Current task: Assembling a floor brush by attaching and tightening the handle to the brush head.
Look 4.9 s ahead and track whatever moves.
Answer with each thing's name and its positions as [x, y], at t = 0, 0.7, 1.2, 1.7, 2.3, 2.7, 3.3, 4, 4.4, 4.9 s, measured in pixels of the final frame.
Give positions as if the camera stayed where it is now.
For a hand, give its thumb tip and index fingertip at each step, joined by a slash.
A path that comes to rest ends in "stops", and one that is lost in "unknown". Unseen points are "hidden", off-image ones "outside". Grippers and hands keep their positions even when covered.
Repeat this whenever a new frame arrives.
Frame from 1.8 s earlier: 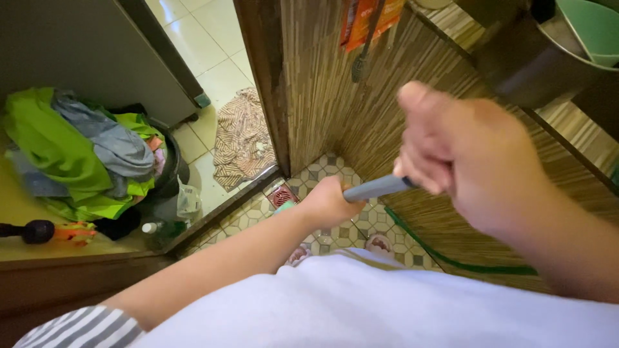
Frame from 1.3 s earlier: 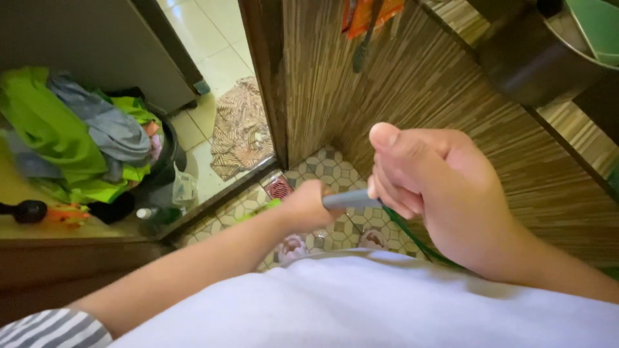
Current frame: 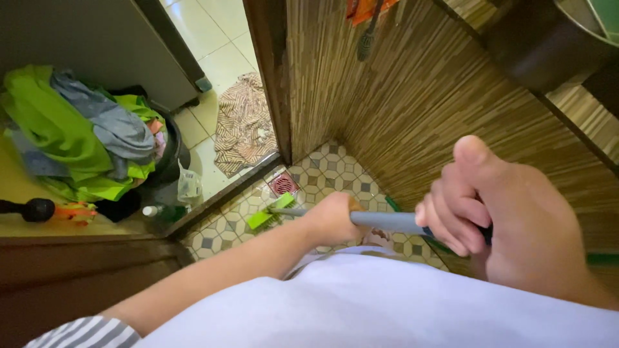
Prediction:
green floor brush with gray handle: [362, 218] [361, 218] [367, 224] [376, 222] [382, 215] [384, 217] [364, 219] [310, 201] [302, 172] [281, 182]
left hand: [363, 231]/[358, 224] [355, 224]/[358, 220] [364, 231]/[360, 229] [372, 229]/[370, 226] [374, 222]/[373, 220] [379, 224]/[377, 221] [366, 221]/[362, 222] [322, 198]/[320, 203] [313, 177]/[310, 177] [292, 176]/[290, 186]
right hand: [473, 144]/[476, 214] [501, 183]/[478, 241] [502, 182]/[485, 246] [530, 172]/[506, 242] [506, 196]/[492, 260] [504, 211]/[482, 274] [453, 193]/[451, 262] [391, 70]/[389, 170] [369, 22]/[377, 112] [328, 46]/[321, 119]

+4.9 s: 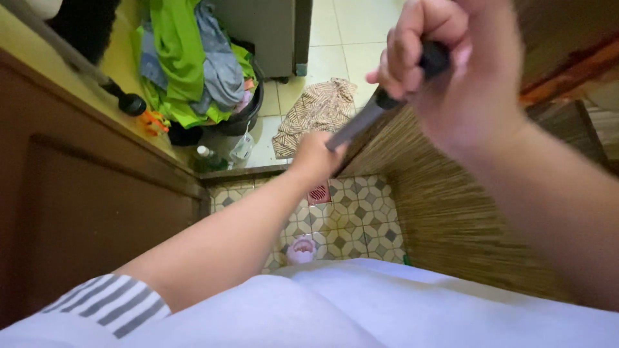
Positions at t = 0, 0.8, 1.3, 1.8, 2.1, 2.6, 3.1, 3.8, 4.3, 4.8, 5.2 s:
green floor brush with gray handle: [340, 137] [284, 219] [268, 187] [271, 236] [290, 196] [324, 314] [292, 293] outside outside outside outside
left hand: [347, 143]/[340, 153] [295, 215]/[292, 221] [286, 178]/[280, 183] [281, 221]/[271, 205] [312, 174]/[293, 177] [321, 291]/[319, 288] [293, 254]/[296, 255] outside outside outside outside
right hand: outside/[426, 75] [311, 113]/[333, 164] [294, 64]/[322, 132] [263, 144]/[305, 190] [327, 106]/[349, 157] [312, 253]/[355, 271] [267, 232]/[309, 260] outside outside outside outside

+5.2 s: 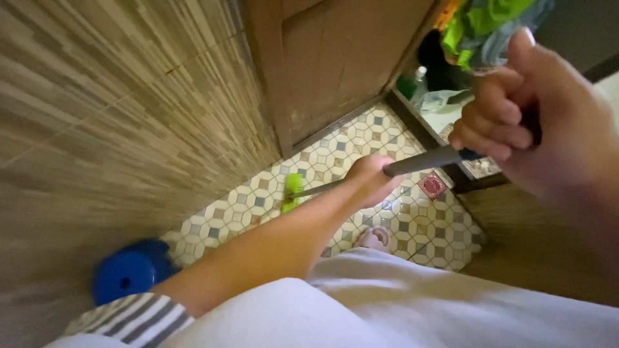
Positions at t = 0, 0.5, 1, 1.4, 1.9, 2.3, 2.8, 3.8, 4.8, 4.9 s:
green floor brush with gray handle: [395, 169] [396, 179] [557, 122] [440, 152] [366, 186] [322, 230] [210, 338] [261, 287] [422, 63] [414, 70]
left hand: [400, 175]/[395, 182] [382, 192]/[380, 194] [535, 138]/[520, 145] [420, 159]/[421, 170] [362, 194]/[359, 196] [337, 221]/[334, 217] [266, 276]/[261, 277] [318, 221]/[314, 208] [417, 68]/[410, 71] [404, 75]/[397, 74]
right hand: [526, 37]/[519, 117] [479, 123]/[487, 153] outside [520, 57]/[552, 84] [410, 87]/[438, 117] [332, 154]/[382, 175] [236, 283]/[265, 292] [287, 205]/[316, 202] outside outside

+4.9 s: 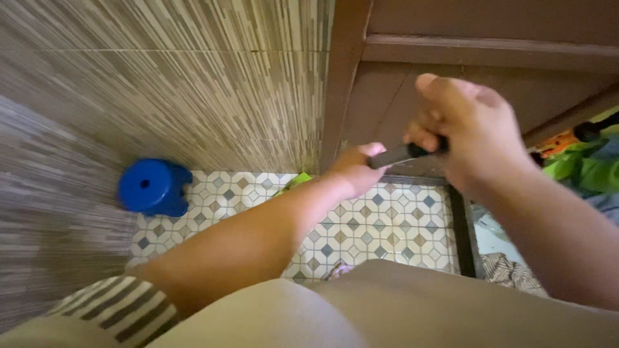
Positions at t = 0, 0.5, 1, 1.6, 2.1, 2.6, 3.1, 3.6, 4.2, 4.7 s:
green floor brush with gray handle: [377, 161] [294, 188] [242, 206] [91, 241] [37, 260] [16, 186] [31, 242] outside outside outside
left hand: [389, 164]/[387, 161] [303, 192]/[309, 182] [328, 197]/[330, 192] [177, 217]/[176, 215] [109, 216]/[113, 213] [71, 181]/[57, 181] [70, 233]/[51, 247] outside outside [2, 250]/outside
right hand: [428, 83]/[445, 111] [300, 163]/[308, 184] [289, 142]/[325, 164] [91, 219]/[121, 221] [7, 215]/[45, 209] outside outside outside outside outside

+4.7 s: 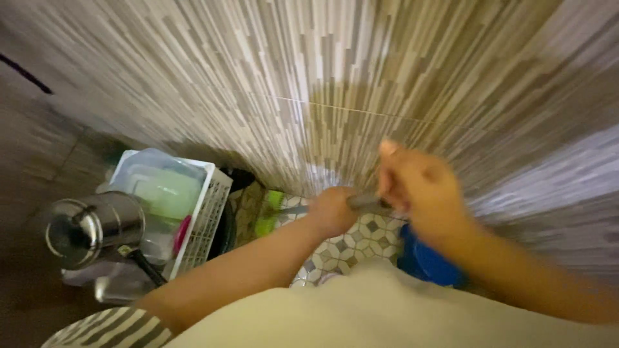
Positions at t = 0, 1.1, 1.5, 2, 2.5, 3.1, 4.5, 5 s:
green floor brush with gray handle: [353, 202] [229, 239] [173, 340] outside outside [242, 283] [195, 299] outside
left hand: [357, 212]/[359, 205] [274, 253]/[262, 245] [207, 347]/[222, 331] outside outside [309, 278]/[307, 273] [238, 299]/[242, 306] outside
right hand: [388, 152]/[387, 191] [238, 182]/[244, 228] [162, 298]/[190, 306] [141, 338]/[158, 347] [181, 328]/[186, 341] [287, 250]/[297, 259] [229, 267]/[242, 271] outside

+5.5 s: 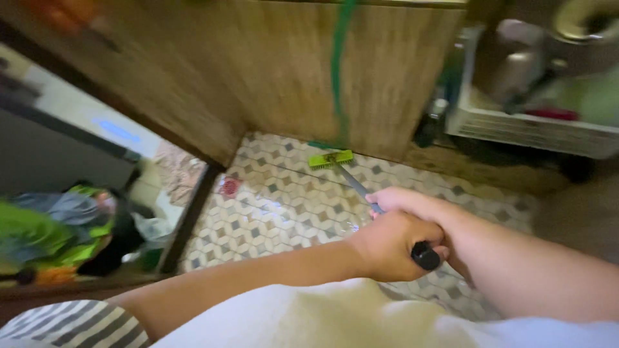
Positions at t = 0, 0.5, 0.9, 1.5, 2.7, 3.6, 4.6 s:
green floor brush with gray handle: [366, 194] [489, 231] [484, 242] [430, 217] [389, 141] [347, 87] [291, 77]
left hand: [442, 257]/[427, 255] outside/[544, 344] outside [574, 300]/[501, 287] [423, 171]/[423, 180] [368, 99]/[360, 104] [350, 98]/[350, 96]
right hand: [365, 200]/[373, 213] [528, 247]/[483, 263] [469, 241]/[466, 251] [448, 261]/[435, 244] [373, 201]/[354, 192] outside/[329, 10] [315, 46]/[328, 67]

